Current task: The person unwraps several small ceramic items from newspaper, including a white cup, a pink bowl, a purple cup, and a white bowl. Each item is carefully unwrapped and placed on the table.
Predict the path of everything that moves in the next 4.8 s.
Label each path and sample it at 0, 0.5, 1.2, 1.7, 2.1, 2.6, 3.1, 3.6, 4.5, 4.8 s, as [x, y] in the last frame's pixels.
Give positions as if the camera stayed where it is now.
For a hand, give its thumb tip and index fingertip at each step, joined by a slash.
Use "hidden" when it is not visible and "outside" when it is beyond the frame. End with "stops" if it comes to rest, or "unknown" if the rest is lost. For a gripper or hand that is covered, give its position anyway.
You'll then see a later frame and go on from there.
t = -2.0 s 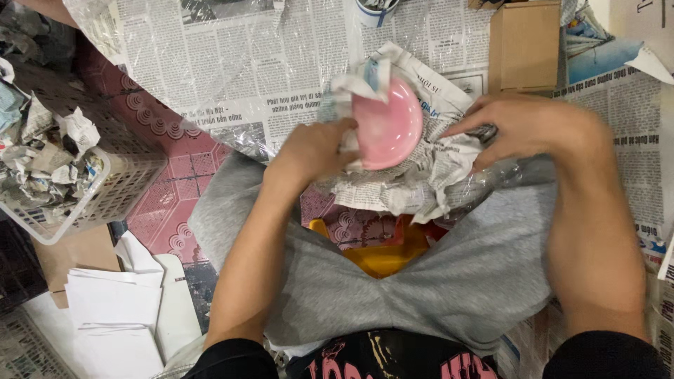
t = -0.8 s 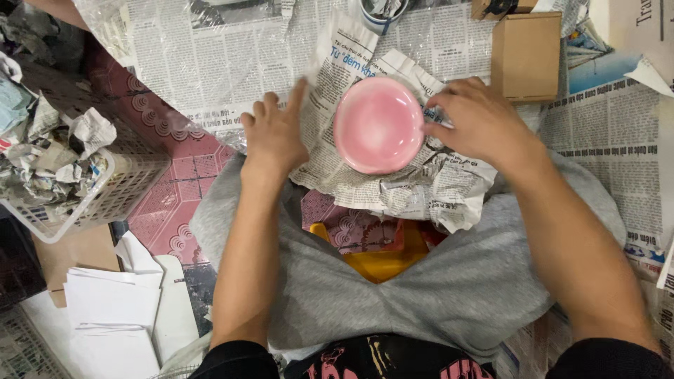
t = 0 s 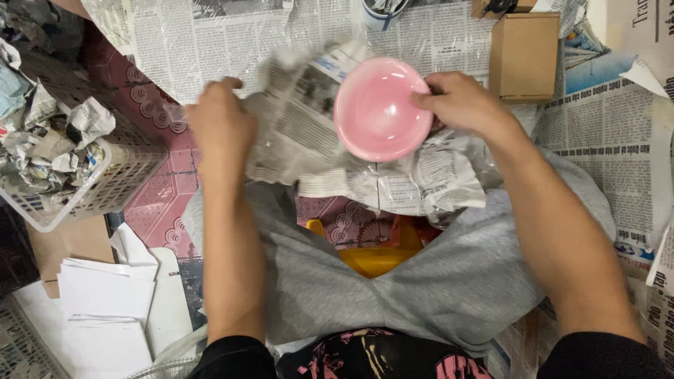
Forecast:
shallow pink ceramic bowl: [383, 109] [418, 75] [431, 57] [434, 50] [439, 54] stops
crumpled newspaper sheet with blue print: [332, 142] [329, 120] [372, 134] [369, 147] [360, 150] [315, 121] [322, 125] [329, 119] [337, 123] [338, 119]
left hand: [238, 109]/[238, 88] [237, 99]/[234, 83] [379, 186]/[382, 180] [345, 127]/[321, 88] [328, 133]/[314, 126] [277, 108]/[264, 112] [286, 127]/[258, 68] [295, 146]/[288, 89] [281, 91]/[289, 86] [314, 149]/[292, 79]
right hand: [412, 98]/[416, 98] [448, 70]/[452, 82] [460, 56]/[469, 53] [431, 84]/[452, 64] [385, 173]/[379, 144] [367, 137]/[385, 90] [359, 132]/[360, 119] [365, 128]/[372, 66] [381, 95]/[379, 89] [381, 86]/[376, 73]

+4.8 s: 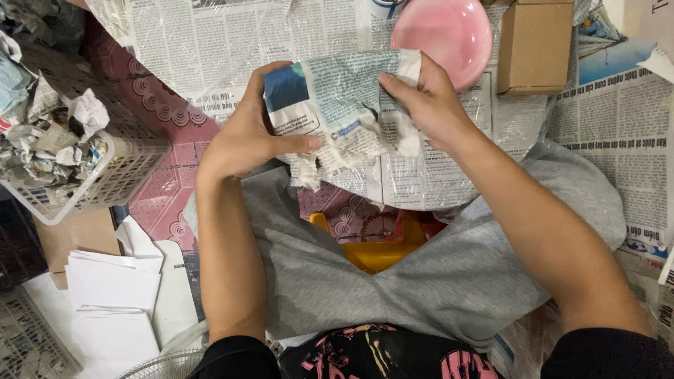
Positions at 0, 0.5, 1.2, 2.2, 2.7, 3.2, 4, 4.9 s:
crumpled newspaper sheet with blue print: [340, 112] [336, 116] [357, 164] [338, 122] [354, 160] [353, 169] [376, 98] [369, 79]
left hand: [315, 142]/[293, 70] [307, 133]/[295, 80] [334, 183]/[359, 165] [322, 125]/[331, 113] [342, 155]/[323, 149] [346, 136]/[313, 128] [358, 148]/[382, 106] [362, 124]/[354, 49]
right hand: [384, 77]/[379, 64] [367, 126]/[366, 71] [382, 155]/[366, 122] [352, 174]/[352, 145] [362, 173]/[372, 168] [368, 181]/[373, 170] [412, 79]/[416, 27] [395, 74]/[388, 75]

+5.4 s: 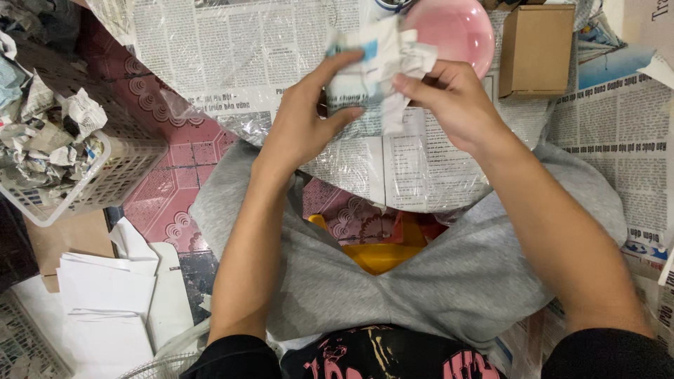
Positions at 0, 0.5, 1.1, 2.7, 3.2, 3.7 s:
crumpled newspaper sheet with blue print: [372, 79] [373, 69] [369, 82] [407, 85] hidden hidden
left hand: [362, 116]/[361, 55] [364, 119]/[361, 52] [359, 112]/[355, 63] [362, 81]/[367, 53] [381, 86]/[367, 60] [366, 105]/[346, 94]
right hand: [399, 82]/[390, 75] [411, 64]/[429, 60] [385, 109]/[390, 58] [439, 78]/[441, 52] unknown

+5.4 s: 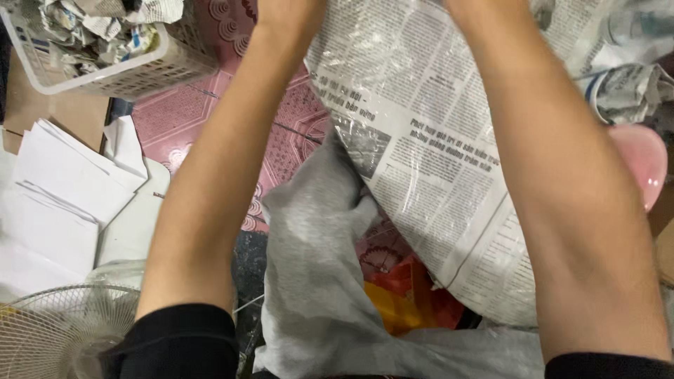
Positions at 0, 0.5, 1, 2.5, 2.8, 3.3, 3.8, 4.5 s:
small pink-purple marbled cup: hidden hidden hidden [546, 219] [559, 207] [562, 235] [575, 248] [608, 223]
narrow newspaper strip: hidden hidden hidden [562, 250] [579, 243] [565, 225] [545, 274] [588, 226]

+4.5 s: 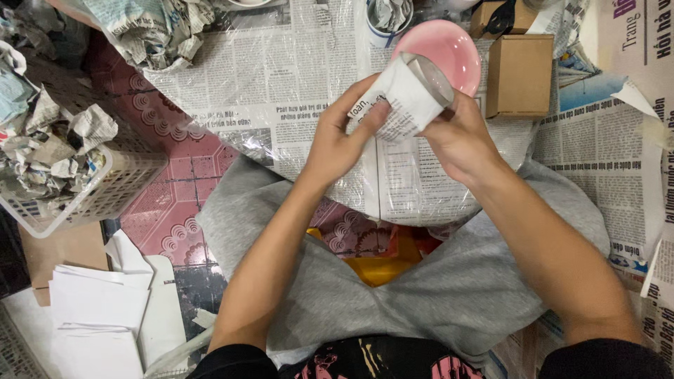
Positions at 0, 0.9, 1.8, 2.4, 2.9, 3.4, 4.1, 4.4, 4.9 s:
small pink-purple marbled cup: [419, 93] [415, 108] [421, 93] [421, 96] [395, 104] [394, 103] [378, 119] [377, 122] [372, 136]
narrow newspaper strip: [400, 103] [364, 89] [341, 77] [314, 85] [343, 115] [344, 109] [348, 120] [348, 120] [348, 128]
left hand: [388, 111]/[385, 73] [343, 85]/[342, 70] [294, 60]/[290, 49] [250, 60]/[249, 50] [339, 115]/[321, 100] [349, 132]/[313, 75] [342, 124]/[328, 72] [338, 120]/[327, 96] [342, 108]/[332, 109]
right hand: [408, 122]/[408, 88] [415, 101]/[399, 83] [430, 88]/[406, 80] [427, 92]/[410, 76] [375, 129]/[398, 73] [374, 128]/[395, 75] [359, 141]/[376, 92] [365, 148]/[374, 99] [362, 163]/[366, 115]

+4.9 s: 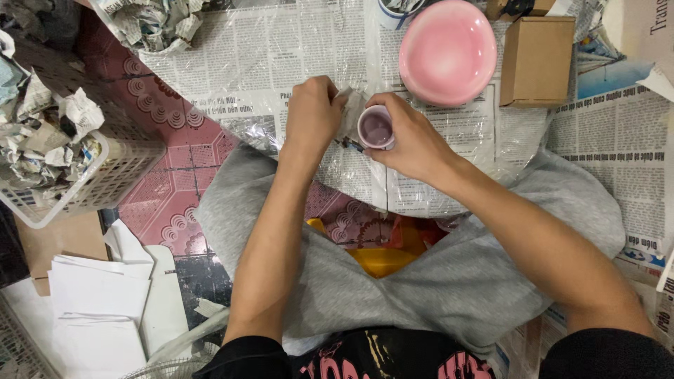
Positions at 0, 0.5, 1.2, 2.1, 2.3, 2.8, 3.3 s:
small pink-purple marbled cup: [377, 127] [379, 128] [394, 119] [413, 129] [413, 129] [413, 129] [407, 128]
narrow newspaper strip: [351, 118] [357, 125] [365, 114] [390, 113] [410, 110] [428, 118] [407, 124]
left hand: [345, 97]/[334, 98] [361, 106]/[357, 112] [375, 113]/[359, 97] [394, 125]/[393, 114] [394, 115]/[400, 99] [387, 120]/[392, 98] [413, 158]/[404, 99]
right hand: [366, 156]/[371, 105] [367, 155]/[375, 104] [385, 149]/[391, 99] [406, 126]/[401, 95] [433, 101]/[428, 87] [445, 113]/[435, 101] [419, 124]/[415, 113]

